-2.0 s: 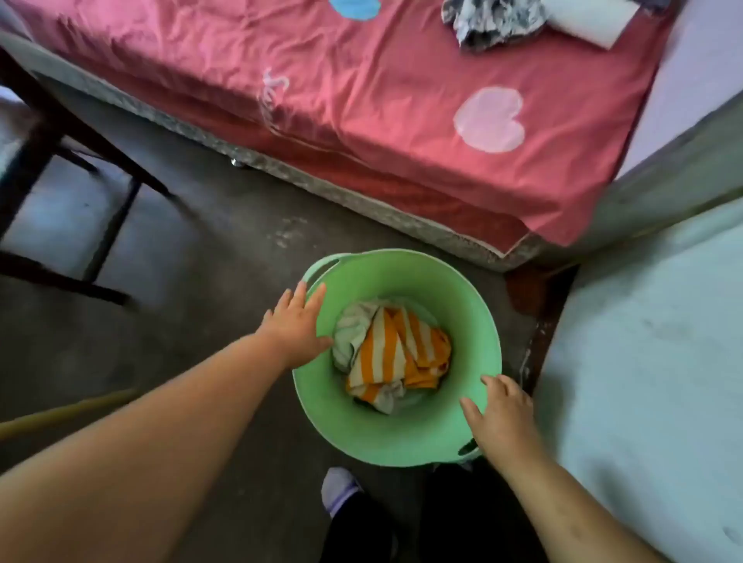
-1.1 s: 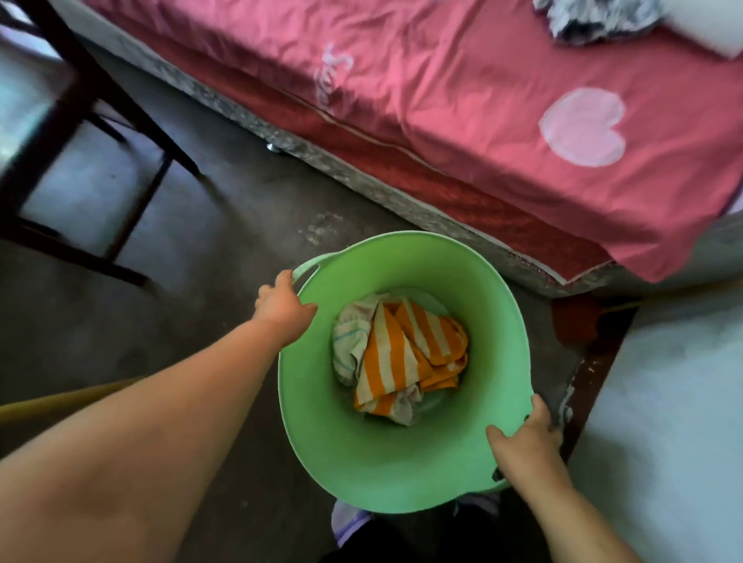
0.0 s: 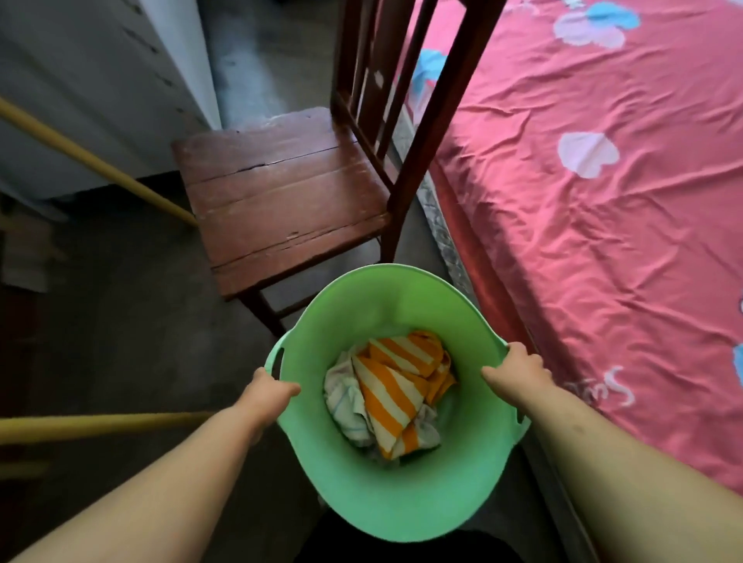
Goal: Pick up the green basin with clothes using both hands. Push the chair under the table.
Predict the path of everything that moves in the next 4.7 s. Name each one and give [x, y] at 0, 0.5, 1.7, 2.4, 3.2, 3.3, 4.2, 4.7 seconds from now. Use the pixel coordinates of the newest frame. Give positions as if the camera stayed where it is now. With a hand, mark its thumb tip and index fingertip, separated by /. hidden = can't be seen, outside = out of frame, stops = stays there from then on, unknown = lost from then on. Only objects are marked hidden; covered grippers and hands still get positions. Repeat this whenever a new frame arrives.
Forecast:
green plastic basin with clothes: [395, 400] [393, 340] [362, 342] stops
dark brown wooden chair: [325, 174] [325, 174] [343, 135] [338, 142] [259, 145] [247, 139] [174, 176] [111, 211]
left hand: [297, 389]/[275, 381] [318, 337]/[278, 335] [375, 12]/[370, 37] outside outside [266, 21]/[283, 19] [58, 164]/[83, 158] outside/[5, 238]
right hand: [484, 368]/[514, 353] [466, 319]/[482, 314] outside outside outside outside/[235, 17] [199, 27]/[165, 25] [150, 79]/[96, 70]

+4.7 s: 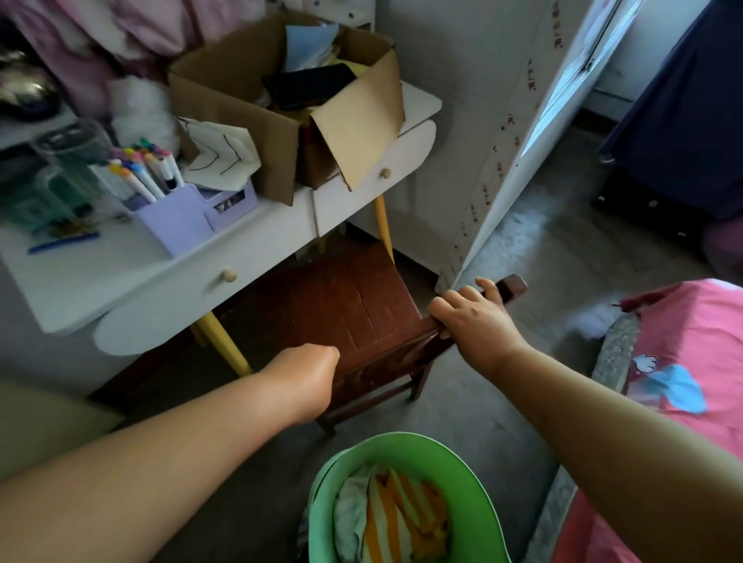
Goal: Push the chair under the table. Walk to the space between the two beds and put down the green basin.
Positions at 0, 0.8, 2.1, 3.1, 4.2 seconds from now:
green plastic basin with clothes: [404, 517] [404, 517] [404, 517] [404, 517] [409, 536]
dark brown wooden chair: [371, 331] [374, 285] [384, 256] [326, 270] [326, 270]
left hand: [317, 381]/[333, 360] [304, 269]/[324, 211] [324, 257]/[335, 197] [374, 326]/[399, 285] [354, 488]/[341, 488]
right hand: [453, 336]/[434, 319] [396, 226]/[382, 204] [369, 186]/[392, 191] [428, 334]/[426, 350] outside

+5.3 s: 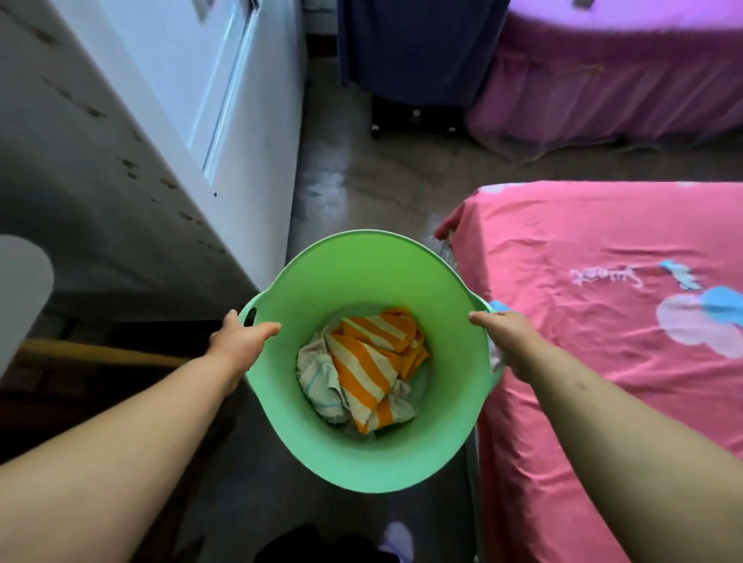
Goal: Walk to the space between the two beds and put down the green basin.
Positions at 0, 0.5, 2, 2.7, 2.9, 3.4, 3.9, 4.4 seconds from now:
green plastic basin with clothes: [371, 360] [388, 143] [627, 5] outside outside outside outside outside
left hand: [283, 323]/[246, 316] [327, 130]/[305, 138] outside outside outside outside outside outside
right hand: [466, 317]/[472, 333] [463, 149]/[464, 163] [681, 30]/[701, 50] outside outside outside outside outside

